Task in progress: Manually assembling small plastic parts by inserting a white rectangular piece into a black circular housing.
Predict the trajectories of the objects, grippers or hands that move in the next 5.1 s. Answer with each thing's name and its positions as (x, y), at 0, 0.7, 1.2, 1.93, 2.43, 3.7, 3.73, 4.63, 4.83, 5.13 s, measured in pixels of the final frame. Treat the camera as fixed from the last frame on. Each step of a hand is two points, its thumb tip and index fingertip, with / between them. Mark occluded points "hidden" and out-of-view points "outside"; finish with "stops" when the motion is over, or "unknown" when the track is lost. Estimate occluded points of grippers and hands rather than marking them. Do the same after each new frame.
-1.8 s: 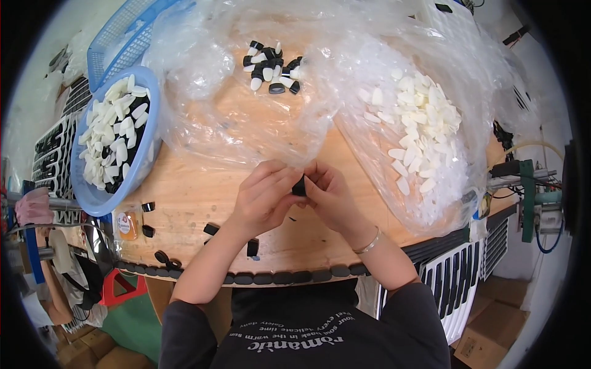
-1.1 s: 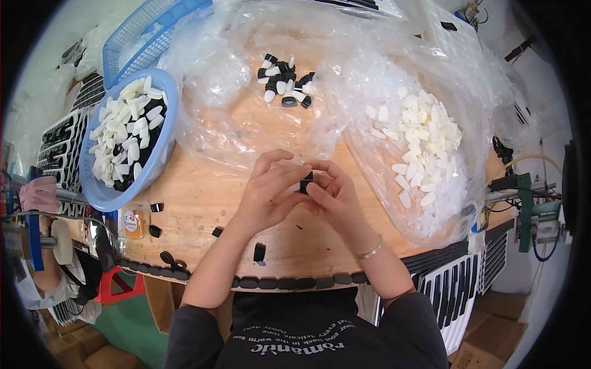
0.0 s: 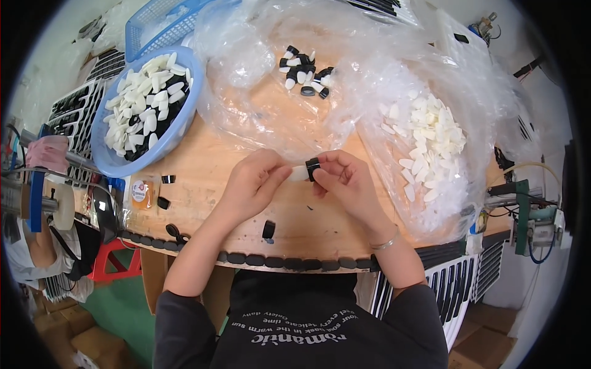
black oval plastic housing: (269, 230) (293, 206) (328, 166) (309, 164) (314, 165) (319, 159) (320, 159) (323, 165) stops
left hand: (283, 171)/(278, 168) (283, 216)/(296, 199) (323, 176)/(324, 167) (311, 173)/(313, 151) (311, 173)/(314, 158) (308, 163)/(308, 161) (307, 163)/(307, 162) (309, 169)/(312, 162) stops
right hand: (315, 170)/(312, 157) (423, 140)/(424, 135) (408, 148)/(411, 142) (326, 172)/(324, 164) (320, 171)/(318, 163) (319, 171)/(335, 143) (320, 171)/(335, 144) (326, 174)/(333, 164) (327, 173)/(333, 164) (324, 175)/(327, 167)

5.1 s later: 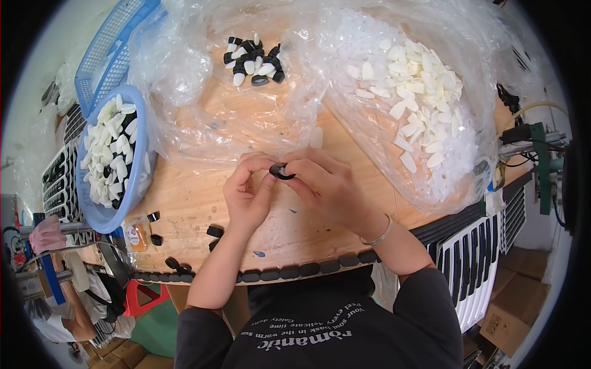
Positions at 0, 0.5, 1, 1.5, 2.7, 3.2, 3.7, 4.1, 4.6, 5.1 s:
black oval plastic housing: (282, 172) (278, 171) (281, 172) (283, 170) (277, 166) (272, 163) (266, 163) (269, 165) (274, 164) (279, 164)
translucent white plastic insert: (283, 171) (280, 169) (285, 169) (287, 168) (279, 166) (273, 164) (266, 163) (269, 165) (274, 164) (279, 164)
left hand: (277, 176)/(274, 165) (276, 177)/(275, 159) (275, 176)/(277, 163) (275, 176)/(279, 162) (271, 173)/(270, 159) (274, 173)/(264, 149) (271, 172)/(258, 146) (275, 175)/(265, 150) (277, 178)/(271, 152) (279, 180)/(275, 154)
right hand: (291, 180)/(288, 172) (294, 176)/(289, 169) (299, 171)/(300, 169) (298, 167)/(301, 164) (287, 174)/(283, 166) (285, 178)/(280, 165) (281, 188)/(280, 167) (323, 141)/(319, 126) (386, 90)/(381, 84) (392, 89)/(390, 86)

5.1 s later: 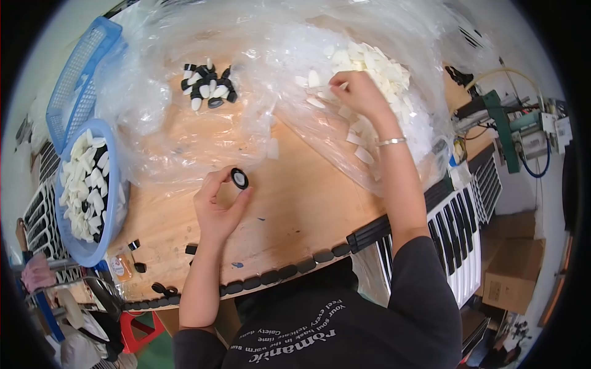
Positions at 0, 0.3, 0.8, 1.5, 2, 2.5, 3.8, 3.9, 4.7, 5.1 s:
black oval plastic housing: (239, 178) (244, 185) (249, 182) (241, 187) (236, 188) (247, 191) (236, 182) (227, 181) (222, 176) (219, 174)
translucent white plastic insert: (239, 178) (244, 185) (249, 182) (241, 187) (237, 188) (246, 190) (236, 182) (227, 180) (222, 176) (219, 174)
left hand: (242, 193)/(234, 170) (249, 197)/(241, 175) (255, 194)/(244, 173) (245, 191)/(230, 178) (242, 192)/(225, 178) (249, 193)/(233, 176) (238, 186)/(227, 169) (231, 185)/(217, 168) unknown
right hand: (336, 91)/(334, 88) (375, 145)/(376, 141) (375, 136)/(370, 125) (245, 184)/(245, 182) (245, 192)/(242, 188) (251, 188)/(241, 175) (249, 175)/(243, 170) (259, 162)/(253, 156) (309, 82)/(302, 76) (308, 86)/(307, 84)

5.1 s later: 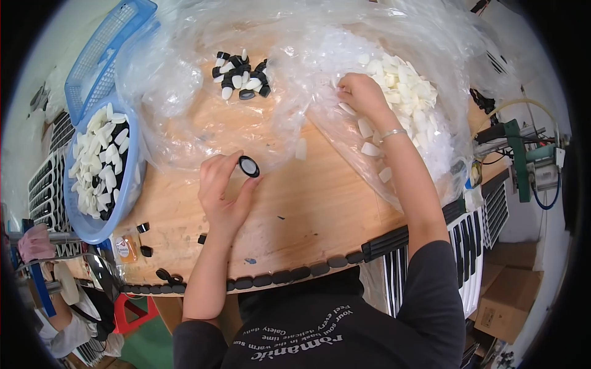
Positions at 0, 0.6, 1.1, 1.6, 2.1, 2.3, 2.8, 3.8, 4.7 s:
black oval plastic housing: (248, 166) (266, 171) (269, 177) (268, 177) (274, 184) (272, 185) (272, 179) (280, 164) (256, 160)
translucent white plastic insert: (248, 166) (266, 171) (271, 177) (269, 177) (270, 178) (270, 178) (271, 178) (263, 169) (244, 170)
left hand: (255, 177)/(240, 153) (270, 184)/(258, 158) (272, 189)/(265, 165) (264, 182)/(261, 162) (272, 189)/(268, 169) (275, 190)/(269, 169) (269, 185)/(263, 162) (250, 170)/(253, 175) (236, 180)/(228, 169)
right hand: (343, 91)/(342, 89) (305, 143)/(307, 137) (281, 187)/(273, 174) (274, 177)/(272, 161) (272, 182)/(262, 178) (269, 182)/(263, 182) (270, 189)/(267, 161) (279, 172)/(273, 161) (254, 161)/(256, 160)

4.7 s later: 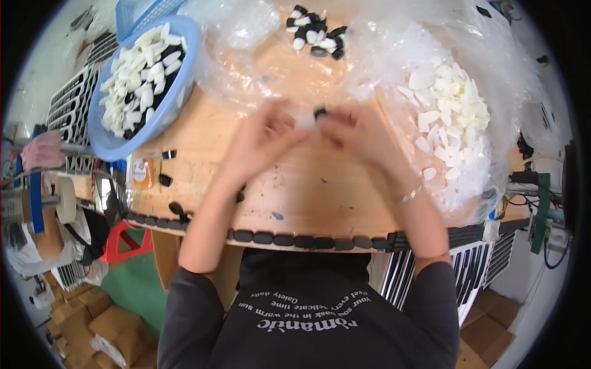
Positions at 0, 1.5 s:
black oval plastic housing: (240, 196) (329, 123)
left hand: (294, 128)/(287, 115) (330, 135)/(325, 112)
right hand: (320, 115)/(319, 116) (336, 135)/(334, 126)

